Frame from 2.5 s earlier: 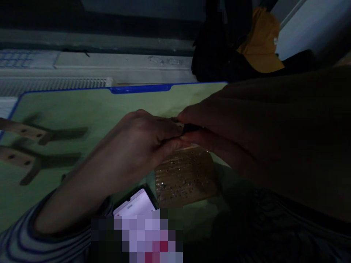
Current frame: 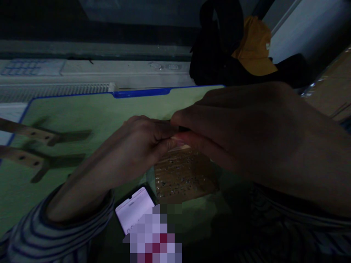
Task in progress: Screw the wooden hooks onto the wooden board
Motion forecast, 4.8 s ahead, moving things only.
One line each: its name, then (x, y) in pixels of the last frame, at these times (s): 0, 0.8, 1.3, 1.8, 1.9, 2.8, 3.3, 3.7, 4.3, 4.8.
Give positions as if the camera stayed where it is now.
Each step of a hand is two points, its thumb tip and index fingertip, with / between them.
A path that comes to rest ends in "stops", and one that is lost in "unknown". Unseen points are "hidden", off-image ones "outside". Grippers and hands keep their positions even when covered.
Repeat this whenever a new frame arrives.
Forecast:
black-handled screwdriver: (184, 129) (184, 129) (195, 126) (272, 166) (255, 174) (218, 145) (218, 150) stops
wooden board: (185, 169) (185, 169) (185, 169) (185, 169) (185, 169) (185, 169) (186, 186) (188, 177) (185, 165) (170, 169)
left hand: (180, 143)/(187, 145) (179, 141)/(186, 144) (182, 144)/(189, 141) (114, 144)/(112, 134) (120, 150)/(116, 137) (161, 189)/(157, 178) (167, 207)/(167, 174) (166, 200)/(166, 169) (92, 197)/(100, 197) outside
right hand: (190, 134)/(182, 134) (181, 150)/(179, 129) (196, 146)/(187, 132) (274, 139)/(251, 121) (246, 148)/(230, 133) (208, 146)/(209, 136) (212, 179)/(209, 161) (209, 189)/(207, 168) (210, 192)/(207, 174) (189, 215)/(172, 194)

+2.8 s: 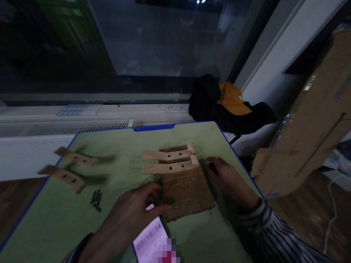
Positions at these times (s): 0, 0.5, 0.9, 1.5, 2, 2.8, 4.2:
curved wooden hook: (68, 178) (68, 178) (68, 178) (68, 178) (68, 178) (81, 180) (86, 184)
left hand: (167, 203)/(164, 195) (172, 220)/(172, 192) (171, 212)/(172, 186) (122, 202)/(122, 207) (19, 200)/(35, 200) (54, 176)/(47, 169) (56, 188)/(77, 168)
right hand: (205, 169)/(205, 161) (208, 196)/(205, 181) (206, 206)/(204, 187) (208, 209)/(204, 193) (189, 216)/(176, 204) (106, 209)/(101, 194) (127, 198)/(114, 184)

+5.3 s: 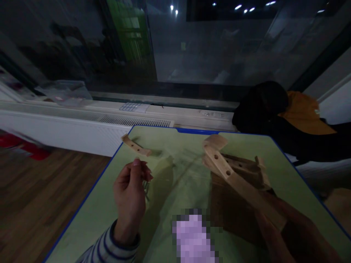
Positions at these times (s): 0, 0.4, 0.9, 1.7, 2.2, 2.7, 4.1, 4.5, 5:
curved wooden hook: (228, 172) (221, 173) (209, 179) (238, 239) (244, 202) (237, 192) (230, 197) (233, 194) (233, 212)
left hand: (137, 160)/(144, 166) (162, 164)/(166, 169) (215, 183)/(218, 182) (258, 258)/outside (210, 182)/(209, 183) (211, 185)/(208, 181) (207, 187)/(199, 178) (207, 183)/(202, 174) (204, 188)/(202, 186)
right hand: (260, 220)/(265, 197) (252, 217)/(254, 198) (239, 230)/(245, 209) outside/(289, 251) (307, 242)/(306, 222) (289, 218)/(286, 200) (271, 227)/(271, 198) (281, 223)/(274, 202) unknown

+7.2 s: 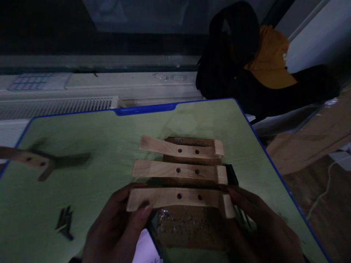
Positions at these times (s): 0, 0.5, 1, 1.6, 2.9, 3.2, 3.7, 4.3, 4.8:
left hand: (146, 200)/(144, 186) (142, 200)/(141, 186) (141, 201)/(143, 187) (142, 204)/(144, 190) (151, 201)/(145, 188) (150, 202)/(144, 189) (150, 201)/(144, 187) (151, 201)/(145, 188) (154, 205)/(146, 193)

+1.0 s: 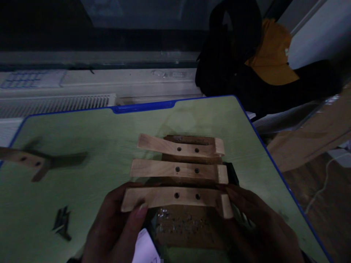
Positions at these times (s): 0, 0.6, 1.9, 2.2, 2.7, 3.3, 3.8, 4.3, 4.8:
left hand: (140, 201)/(142, 187) (141, 204)/(143, 190) (150, 201)/(144, 188) (149, 202)/(143, 188) (148, 201)/(143, 187) (150, 201)/(143, 188) (152, 205)/(145, 193) (151, 205)/(144, 194) (149, 203)/(145, 192)

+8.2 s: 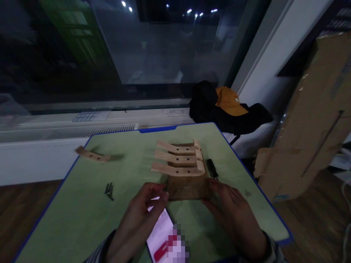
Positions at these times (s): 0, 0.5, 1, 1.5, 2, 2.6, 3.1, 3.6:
small black screw: hidden hidden hidden hidden (101, 197) (100, 195) (90, 199) (95, 198)
left hand: (166, 193)/(163, 192) (139, 195)/(143, 193) (84, 210)/(89, 216) (112, 197)/(105, 201) (98, 203)/(103, 206) (104, 191)/(108, 191) (96, 199)/(107, 194) (102, 199)/(111, 192)
right hand: (206, 201)/(209, 188) (209, 207)/(205, 197) (149, 221)/(146, 222) (128, 215)/(131, 216) (135, 214)/(131, 211) (138, 217)/(133, 217) (139, 216)/(126, 213) (119, 209)/(121, 190)

